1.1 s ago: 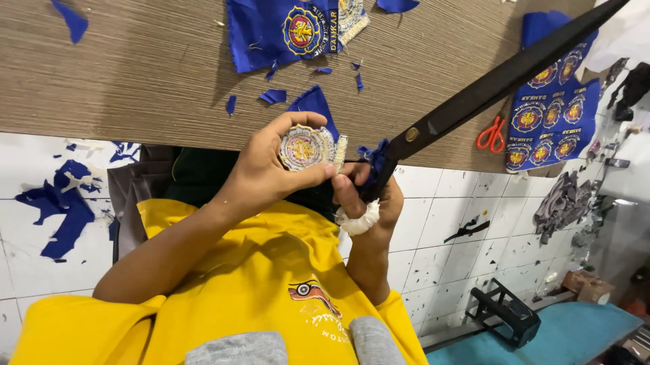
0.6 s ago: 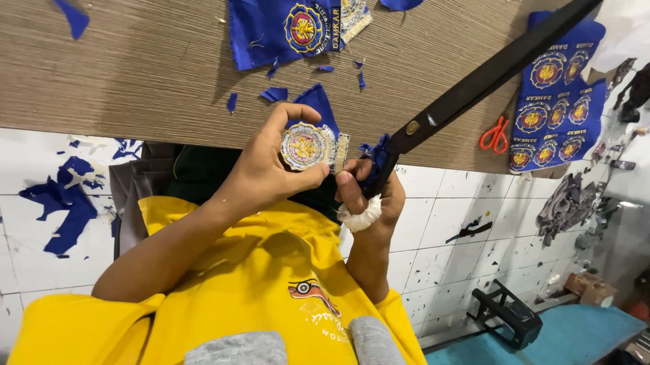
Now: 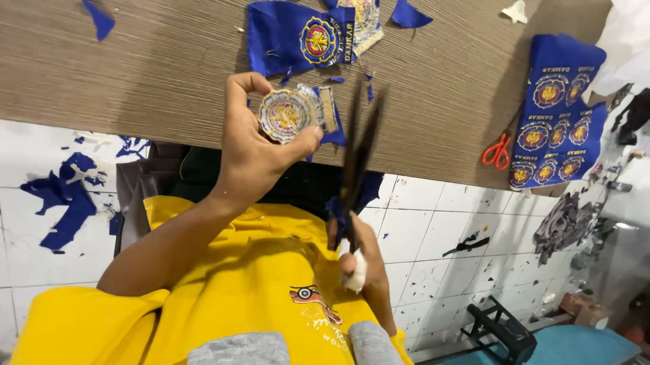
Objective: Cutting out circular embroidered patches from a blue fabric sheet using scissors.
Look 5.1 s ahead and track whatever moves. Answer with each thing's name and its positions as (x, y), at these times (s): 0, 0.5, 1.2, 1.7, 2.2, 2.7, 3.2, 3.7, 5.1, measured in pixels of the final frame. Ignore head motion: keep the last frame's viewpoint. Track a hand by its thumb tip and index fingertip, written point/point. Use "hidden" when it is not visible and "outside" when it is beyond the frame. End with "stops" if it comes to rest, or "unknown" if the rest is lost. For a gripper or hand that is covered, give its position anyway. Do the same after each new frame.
large black scissors: (355, 177) (338, 181) (341, 181) (342, 181) (341, 181) (398, 158) (492, 126) (513, 121) (490, 117)
round embroidered patch with white backing: (288, 115) (292, 115) (298, 116) (299, 117) (298, 118) (298, 123) (323, 144) (320, 143) (317, 146)
left hand: (321, 133)/(270, 94) (321, 130)/(267, 98) (324, 134)/(273, 104) (325, 134)/(272, 108) (322, 138)/(274, 108) (317, 128)/(306, 118) (340, 151)/(337, 118) (330, 149)/(335, 128) (329, 148)/(316, 102)
right hand: (356, 265)/(332, 235) (343, 273)/(333, 248) (342, 269)/(340, 248) (344, 268)/(342, 249) (343, 264)/(345, 250) (366, 243)/(357, 224) (345, 164)/(368, 179) (388, 148)/(401, 163) (413, 178)/(399, 172)

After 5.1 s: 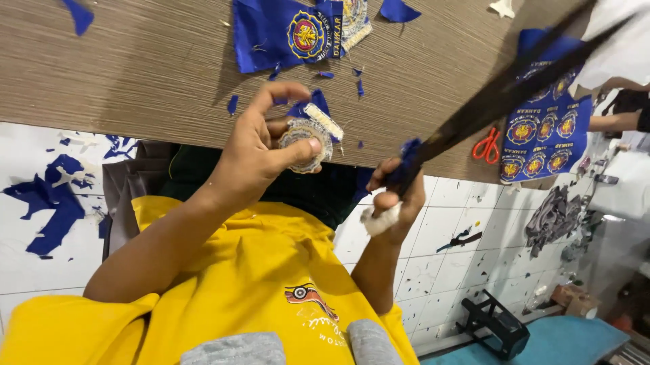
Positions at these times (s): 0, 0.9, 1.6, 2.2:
large black scissors: (477, 114) (374, 185) (367, 198) (374, 195)
left hand: (319, 146)/(305, 100) (314, 125)/(312, 128) (311, 132)/(315, 134) (315, 137)/(321, 135)
right hand: (404, 175)/(390, 170) (351, 251)/(370, 240) (353, 250)/(389, 255) (363, 242)/(406, 253)

